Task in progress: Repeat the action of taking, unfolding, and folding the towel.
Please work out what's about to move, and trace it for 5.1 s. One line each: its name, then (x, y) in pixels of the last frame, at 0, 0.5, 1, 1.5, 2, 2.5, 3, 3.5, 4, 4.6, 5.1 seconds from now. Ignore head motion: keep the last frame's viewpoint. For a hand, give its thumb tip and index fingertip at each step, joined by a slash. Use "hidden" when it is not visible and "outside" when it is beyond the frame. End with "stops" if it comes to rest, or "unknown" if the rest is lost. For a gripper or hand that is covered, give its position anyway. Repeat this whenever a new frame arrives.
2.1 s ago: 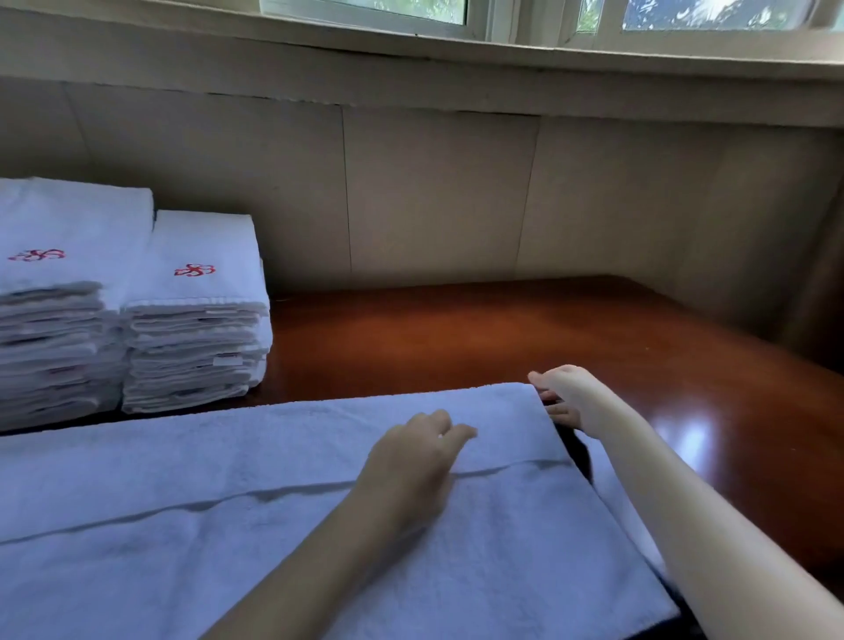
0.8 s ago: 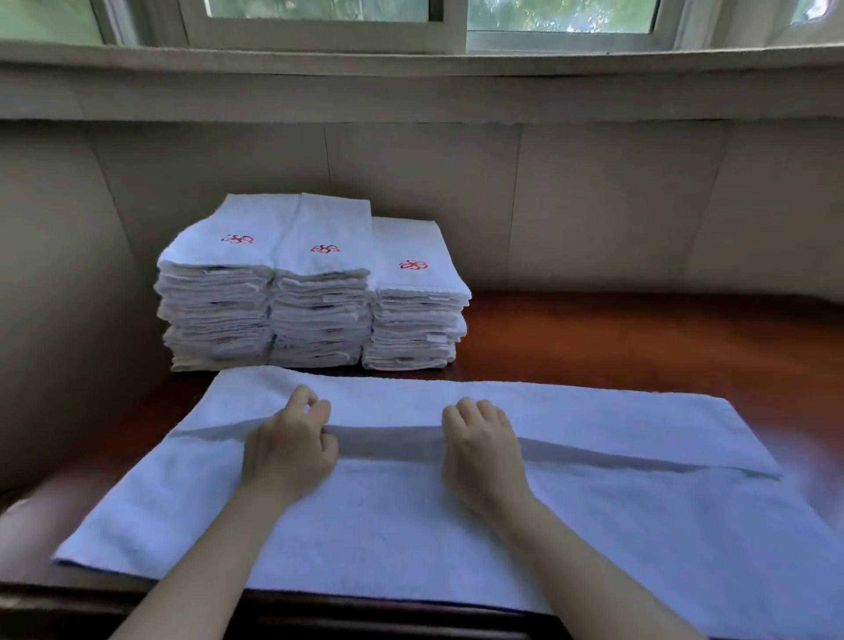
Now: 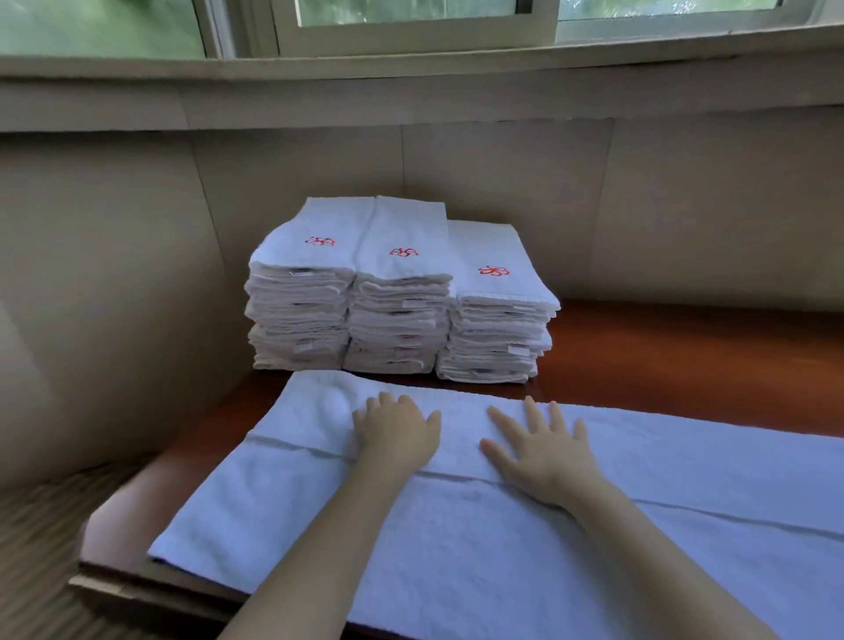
white towel with red flower emblem: (521, 508) (521, 510) (543, 532) (552, 504) (544, 448) (524, 454) (550, 497) (555, 488) (571, 487) (565, 482) (544, 477)
left hand: (432, 407)/(403, 393) (308, 391)/(291, 373) (308, 633)/(331, 528) (194, 422)/(195, 434) (277, 389)/(278, 367) (488, 412)/(482, 400) (514, 421)/(509, 430) (505, 426)/(523, 419) (455, 421)/(450, 395) (405, 406)/(399, 403) (413, 397)/(411, 385)
right hand: (484, 441)/(491, 406) (488, 436)/(493, 413) outside/(339, 551) (517, 476)/(536, 485) (497, 392)/(529, 399) (818, 497)/(792, 491) outside outside/(833, 466) (614, 448)/(605, 432) (514, 418)/(510, 410) (445, 432)/(452, 418)

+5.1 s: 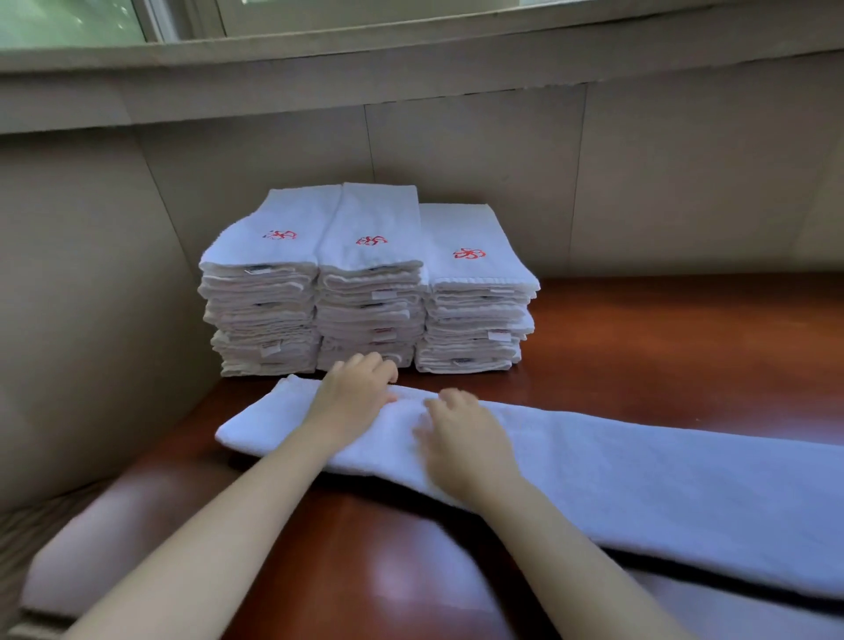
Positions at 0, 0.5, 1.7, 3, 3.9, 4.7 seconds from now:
white towel with red flower emblem: (534, 468) (540, 469) (712, 466) (761, 495) (758, 365) (671, 499)
left hand: (392, 393)/(389, 381) (358, 400)/(366, 380) (586, 398)/(618, 393) (637, 448)/(577, 404) (695, 414)/(650, 368) (610, 445)/(555, 465)
right hand: (426, 430)/(434, 413) (406, 442)/(417, 401) (823, 378)/(799, 363) (834, 461)/(807, 451) outside/(815, 286) (806, 411)/(834, 403)

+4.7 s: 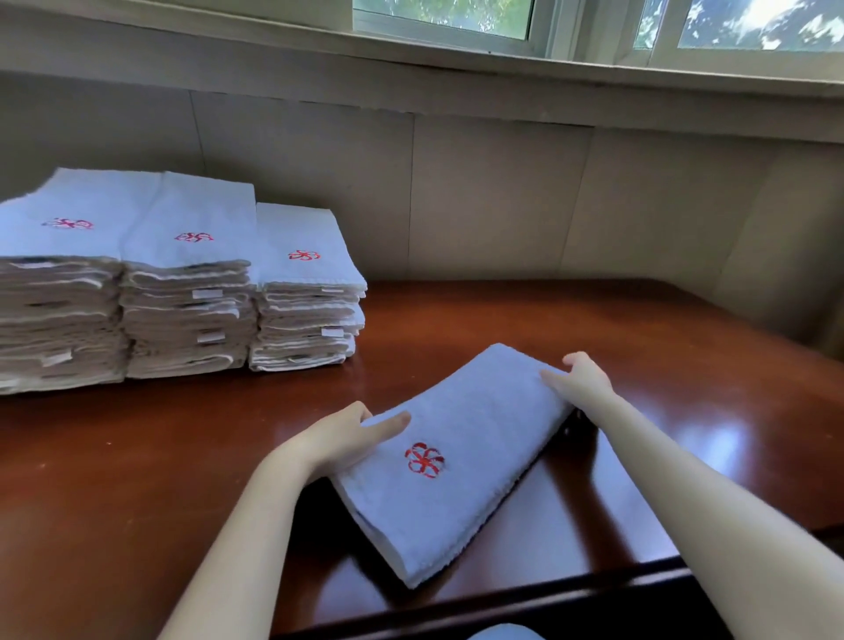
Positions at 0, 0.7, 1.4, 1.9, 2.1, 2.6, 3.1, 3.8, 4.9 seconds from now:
white towel with red flower emblem: (459, 449) (452, 443) (440, 442) (350, 208) (300, 226) (306, 234) (306, 232) (287, 212) (305, 248)
left hand: (407, 411)/(371, 435) (390, 433)/(346, 438) (356, 455)/(381, 412) (299, 227)/(304, 195) (272, 241)/(269, 234) (279, 246)/(278, 256) (281, 245)/(281, 239) (235, 294)/(243, 251) (264, 222)/(263, 225)
right hand: (543, 373)/(560, 367) (423, 412)/(409, 390) (489, 391)/(530, 374) (383, 156)/(401, 112) (316, 226)/(329, 229) (316, 222)/(321, 212) (293, 212)/(297, 201) (320, 264)/(320, 270) (319, 229)/(318, 232)

